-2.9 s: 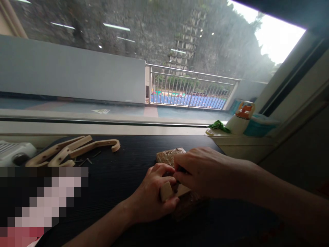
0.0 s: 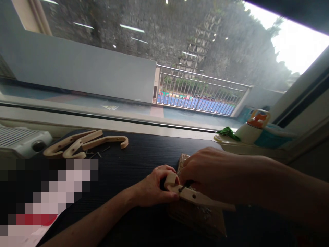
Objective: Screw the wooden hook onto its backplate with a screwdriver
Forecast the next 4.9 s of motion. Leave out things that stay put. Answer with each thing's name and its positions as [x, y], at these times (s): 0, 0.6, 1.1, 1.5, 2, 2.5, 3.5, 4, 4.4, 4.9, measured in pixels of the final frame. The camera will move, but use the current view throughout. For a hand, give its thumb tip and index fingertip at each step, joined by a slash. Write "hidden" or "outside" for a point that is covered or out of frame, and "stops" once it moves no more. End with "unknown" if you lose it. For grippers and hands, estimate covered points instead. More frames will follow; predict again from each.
left hand: [176, 198]/[180, 183] [179, 200]/[178, 187] [179, 200]/[178, 190] [179, 200]/[178, 187] stops
right hand: [200, 186]/[201, 190] [190, 181]/[189, 185] [195, 184]/[194, 192] [191, 183]/[190, 187] [186, 179]/[190, 184] unknown

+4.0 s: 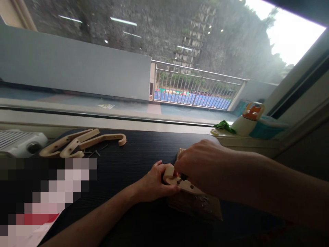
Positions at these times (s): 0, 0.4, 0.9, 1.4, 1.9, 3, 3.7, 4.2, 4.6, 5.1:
black-handled screwdriver: [182, 178] [182, 175] [182, 177] [183, 167] [181, 175] [184, 170] [182, 176] [182, 171] [181, 172] [180, 174]
wooden hook with two holes: [192, 188] [194, 189] [190, 188] [194, 188] [193, 187] [195, 187] [193, 188] [193, 188] [171, 179] [183, 186]
right hand: [195, 174]/[192, 179] [188, 170]/[193, 175] [195, 178]/[194, 186] [187, 168]/[191, 171] [185, 169]/[188, 174] [188, 171]/[191, 175] [186, 180]/[181, 181] [185, 169]/[188, 176] [189, 181]/[197, 188] [189, 173]/[192, 176]

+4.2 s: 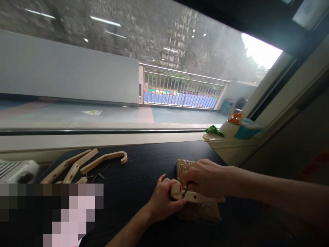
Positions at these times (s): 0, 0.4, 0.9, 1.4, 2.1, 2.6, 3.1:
wooden hook with two holes: [196, 198] [177, 192] [187, 197] [175, 193] [176, 193] [186, 197] [186, 197]
right hand: [189, 185]/[192, 190] [194, 194]/[200, 200] [193, 188]/[195, 190] [189, 188]/[188, 192] [190, 193]/[193, 203] [192, 188]/[190, 187] [189, 188]/[190, 193]

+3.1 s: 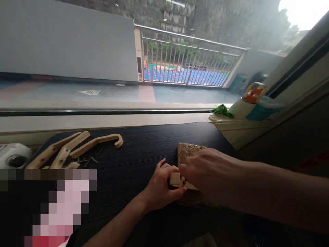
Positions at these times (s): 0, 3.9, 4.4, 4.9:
wooden hook with two holes: [187, 185] [175, 180] [190, 185] [176, 180]

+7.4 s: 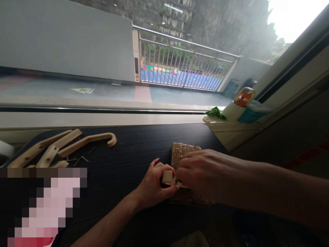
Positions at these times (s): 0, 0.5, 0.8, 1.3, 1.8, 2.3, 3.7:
black-handled screwdriver: [179, 181] [184, 179] [181, 180] [198, 179] [222, 181] [227, 182] hidden
wooden hook with two holes: [181, 185] [188, 183] [183, 185] [189, 183] [191, 184] [192, 185] [170, 181]
left hand: [176, 188]/[175, 178] [176, 188]/[174, 178] [175, 188]/[175, 179] [176, 192]/[175, 177] [179, 202]/[182, 175] [180, 200]/[182, 175] [179, 193]/[175, 189]
right hand: [186, 184]/[189, 187] [194, 182]/[194, 186] [190, 183]/[190, 186] [210, 179]/[215, 186] [212, 183]/[209, 181] [213, 181]/[208, 181] [187, 185]/[189, 190]

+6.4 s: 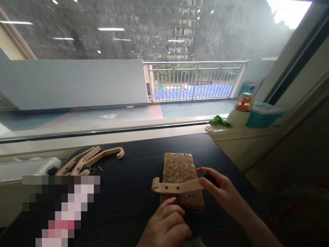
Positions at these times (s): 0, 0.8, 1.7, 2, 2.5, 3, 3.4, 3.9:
black-handled screwdriver: [209, 177] [204, 185] [203, 183] [203, 184] [203, 186] [202, 185] [201, 185] [215, 195]
wooden hook with two holes: [178, 187] [177, 190] [183, 190] [183, 190] [185, 190] [184, 191] [181, 190] [181, 189]
right hand: [200, 179]/[197, 172] [194, 187]/[196, 190] [196, 186]/[195, 187] [196, 186]/[195, 187] [196, 187]/[195, 187] [195, 187]/[194, 187] [195, 187]/[193, 187] [206, 194]/[201, 190]

